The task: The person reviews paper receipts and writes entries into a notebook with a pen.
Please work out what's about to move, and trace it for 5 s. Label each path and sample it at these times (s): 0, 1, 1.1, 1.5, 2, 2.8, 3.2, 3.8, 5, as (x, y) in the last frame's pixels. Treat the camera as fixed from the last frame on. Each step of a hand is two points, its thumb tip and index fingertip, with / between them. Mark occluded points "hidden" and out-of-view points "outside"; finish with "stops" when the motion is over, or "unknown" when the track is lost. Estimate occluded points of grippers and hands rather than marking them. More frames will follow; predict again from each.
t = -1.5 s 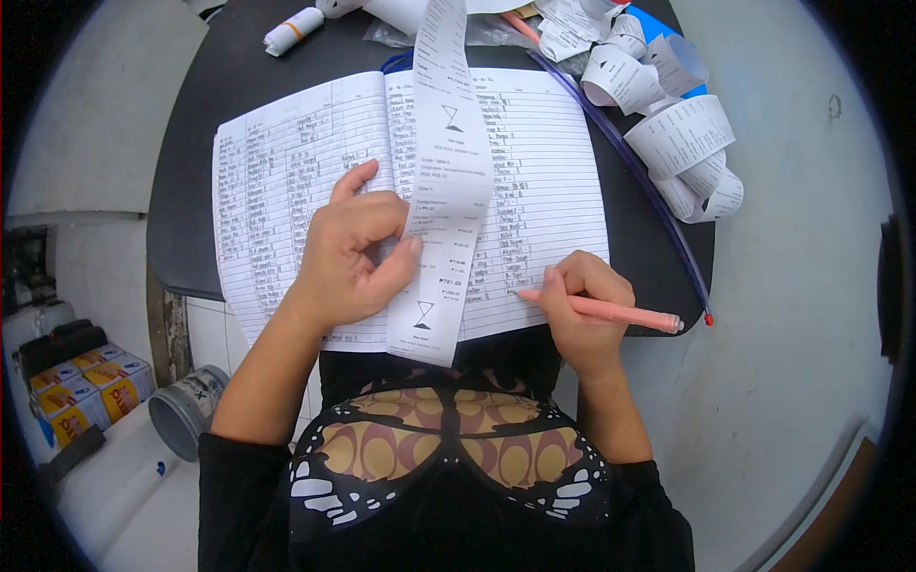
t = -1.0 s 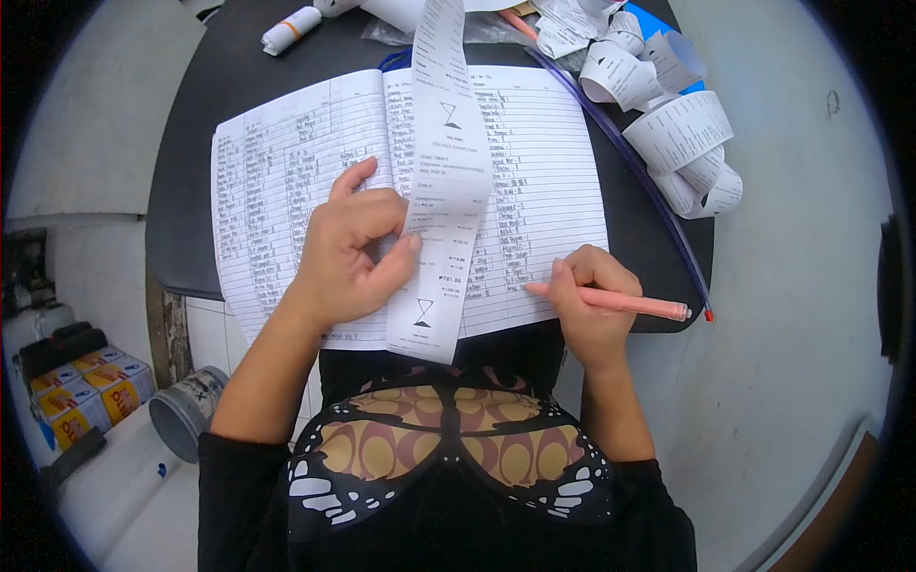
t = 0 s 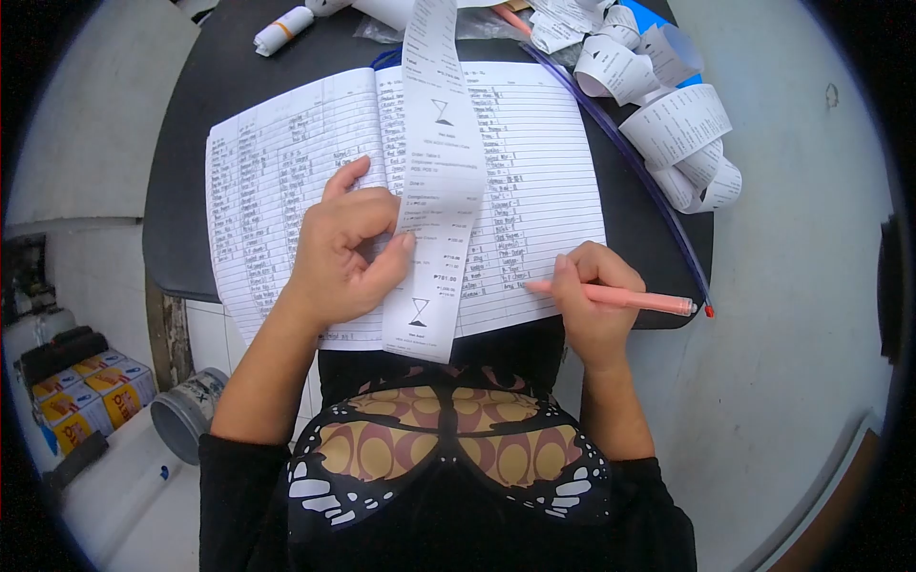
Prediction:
right hand: (553, 261)/(571, 291) (565, 258)/(580, 289) (565, 257)/(580, 288) (571, 263)/(586, 296) (539, 268)/(557, 298) (545, 267)/(563, 298) (540, 270)/(560, 298) (552, 267)/(567, 298) (562, 267)/(578, 298)

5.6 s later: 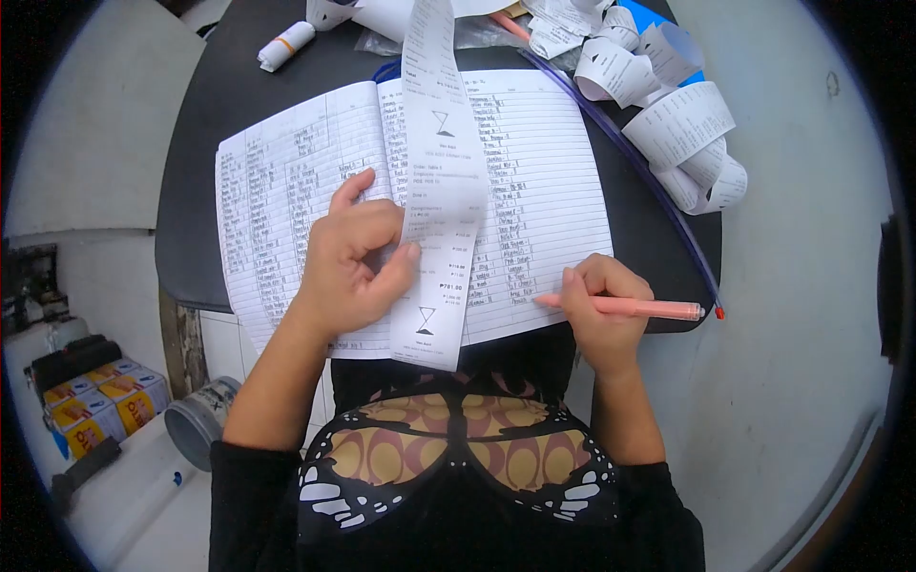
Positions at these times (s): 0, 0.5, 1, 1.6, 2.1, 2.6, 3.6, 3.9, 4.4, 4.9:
pink pen: (620, 306) (615, 309) (618, 309) (622, 308) (630, 306) (626, 305) (634, 292) (635, 293) (570, 271) (520, 249)
long receipt strip: (444, 160) (446, 160) (445, 161) (445, 161) (443, 161) (443, 160) (441, 128) (438, 125) (397, 110) (393, 112)
left hand: (405, 249)/(391, 253) (405, 250)/(391, 254) (407, 250)/(391, 256) (408, 251)/(403, 248) (407, 252)/(402, 249) (407, 250)/(402, 247) (407, 246)/(390, 252) (406, 246)/(388, 254) (383, 225)/(390, 232) (359, 207)/(378, 234)
right hand: (565, 271)/(583, 304) (558, 274)/(581, 303) (561, 274)/(582, 302) (567, 272)/(584, 302) (579, 270)/(592, 302) (579, 268)/(592, 301) (590, 255)/(602, 283) (602, 253)/(596, 247) (510, 231)/(510, 207) (436, 231)/(462, 206)

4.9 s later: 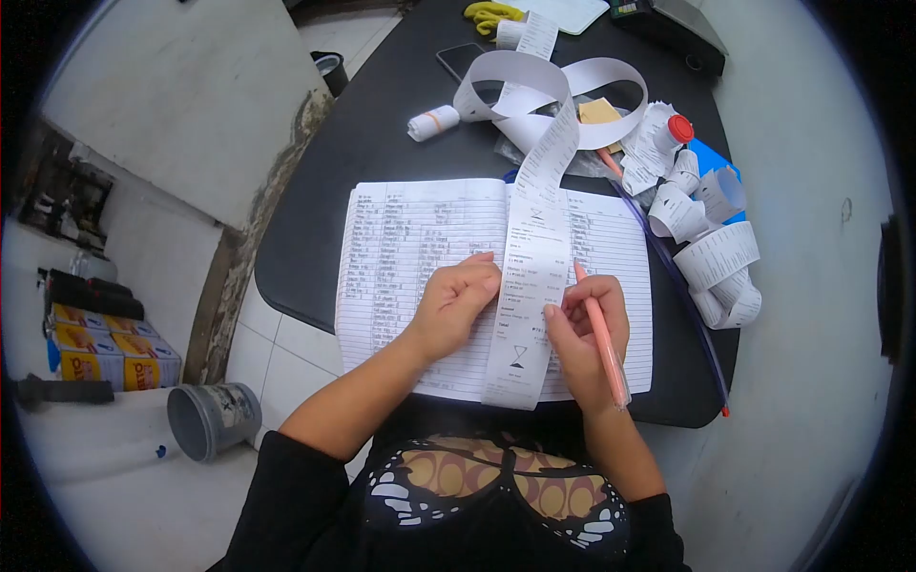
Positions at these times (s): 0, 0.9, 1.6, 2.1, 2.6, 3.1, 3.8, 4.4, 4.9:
pink pen: (601, 335) (649, 340) (648, 393) (637, 395) (638, 394) (640, 394) (642, 395) stops
long receipt strip: (538, 222) (542, 228) (561, 261) stops
left hand: (496, 281)/(501, 304) (513, 306)/(505, 312) (515, 325)/(502, 324) stops
right hand: (547, 312)/(570, 299) (642, 308)/(616, 303) (606, 370)/(617, 387) (595, 369)/(609, 387) (595, 369)/(610, 387) (598, 369)/(614, 387) (606, 367)/(617, 388) stops

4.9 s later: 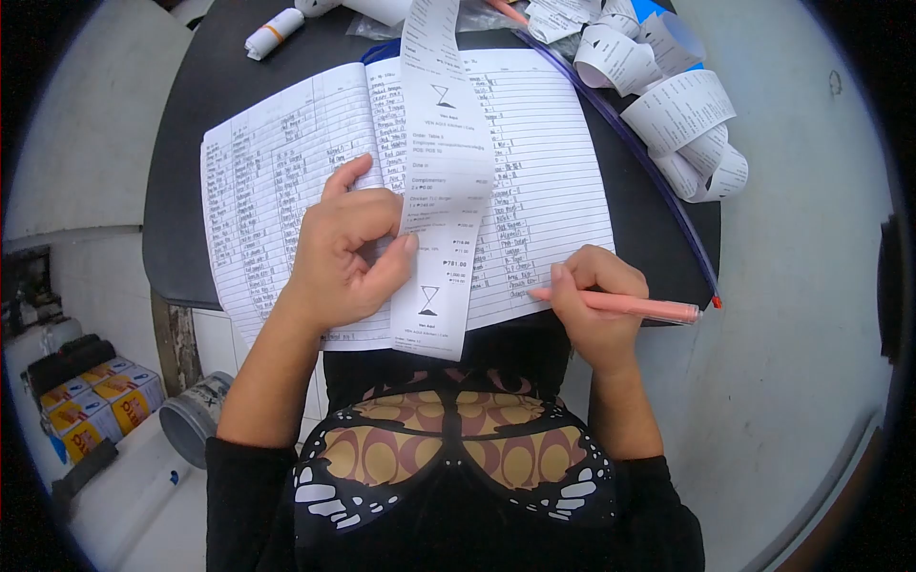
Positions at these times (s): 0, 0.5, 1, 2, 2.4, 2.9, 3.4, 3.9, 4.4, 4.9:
pink pen: (615, 303) (617, 304) (619, 304) (628, 298) (641, 287) (547, 269) (546, 244) (552, 238) (540, 251) (535, 264)
long receipt strip: (448, 138) (448, 139) (448, 138) (449, 137) (444, 133) (402, 91) (381, 85) (386, 84) (370, 73) (381, 73)
right hand: (549, 272)/(574, 296) (550, 272)/(576, 297) (555, 272)/(580, 296) (569, 265)/(589, 293) (586, 253)/(595, 271) (456, 249)/(486, 228) (457, 217)/(486, 205) (464, 203)/(493, 195) (445, 229)/(478, 212) (444, 251)/(480, 226)

